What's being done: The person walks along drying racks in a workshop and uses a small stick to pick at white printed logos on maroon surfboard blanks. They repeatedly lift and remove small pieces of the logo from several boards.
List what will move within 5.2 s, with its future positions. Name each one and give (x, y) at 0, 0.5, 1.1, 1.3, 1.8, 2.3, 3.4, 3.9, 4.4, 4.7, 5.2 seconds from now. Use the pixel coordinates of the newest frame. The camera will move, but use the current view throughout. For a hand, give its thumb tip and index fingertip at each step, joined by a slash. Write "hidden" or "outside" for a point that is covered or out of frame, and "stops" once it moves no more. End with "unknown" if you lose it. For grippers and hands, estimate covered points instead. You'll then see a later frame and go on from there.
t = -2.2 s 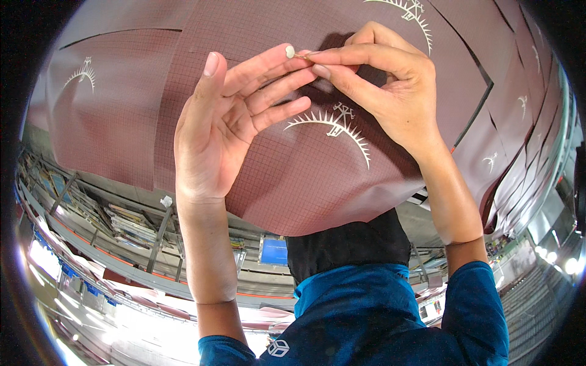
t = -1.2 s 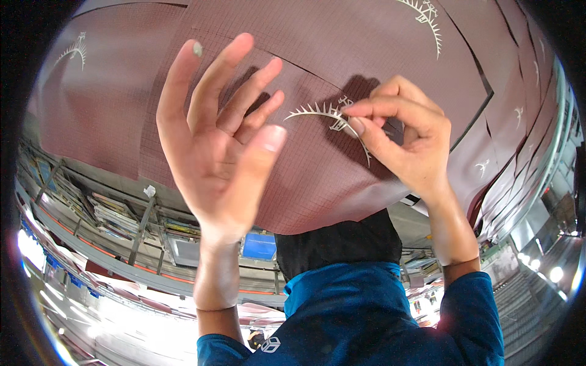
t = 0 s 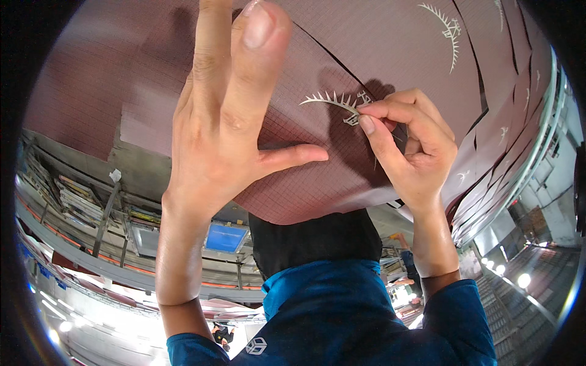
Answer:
thin wooden toothpick: (356, 112) (346, 110) (340, 109) (340, 109) (339, 111) (340, 110) (328, 107) (329, 107) (328, 107) (327, 107) (336, 109)
left hand: (296, 122)/outside (310, 144)/outside (323, 133)/(114, 16) (316, 134)/(127, 7) unknown
right hand: (364, 121)/(369, 109) (359, 119)/(359, 107) (354, 119)/(354, 108) (355, 119)/(353, 107) (356, 121)/(353, 110) (354, 120)/(353, 109) (345, 121)/(344, 107) (346, 121)/(345, 106) (346, 121)/(344, 105) (344, 121)/(344, 106) (350, 123)/(349, 107)

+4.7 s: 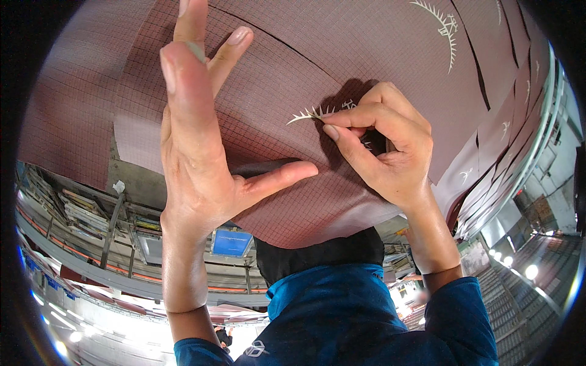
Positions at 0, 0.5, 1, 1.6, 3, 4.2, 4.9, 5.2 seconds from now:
thin wooden toothpick: (320, 119) (329, 121) (320, 118) (318, 119) (319, 119) (355, 169) (358, 168) (364, 155)
right hand: (339, 132)/(336, 118) (345, 134)/(342, 119) (336, 132)/(334, 120) (336, 133)/(335, 120) (336, 133)/(335, 120) (354, 166)/(334, 127) (359, 163)/(337, 125) (386, 147)/(378, 116)

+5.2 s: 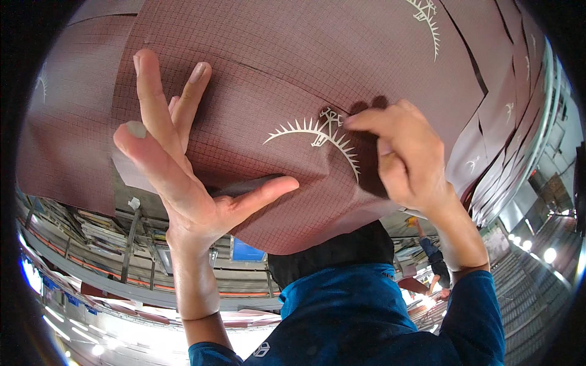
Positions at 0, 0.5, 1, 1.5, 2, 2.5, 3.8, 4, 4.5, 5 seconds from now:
thin wooden toothpick: (353, 160) (360, 134) (309, 98) (229, 90) (226, 91) (315, 121) (307, 133) (306, 133) (307, 134) hidden
left hand: (285, 178)/(88, 138) (289, 181)/(91, 141) (293, 238)/(140, 72) (128, 209)/(199, 80) unknown
right hand: (378, 149)/(362, 119) (375, 132)/(374, 121) (330, 120)/(328, 99) (273, 99)/(255, 84) (272, 97)/(254, 84) (343, 130)/(333, 114) (334, 146)/(322, 129) stops

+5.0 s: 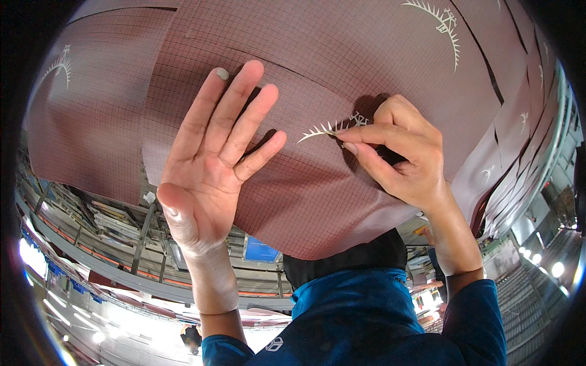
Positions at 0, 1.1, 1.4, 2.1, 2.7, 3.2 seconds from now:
thin wooden toothpick: hidden (358, 186) (351, 185) (347, 189) (230, 252) (166, 282)

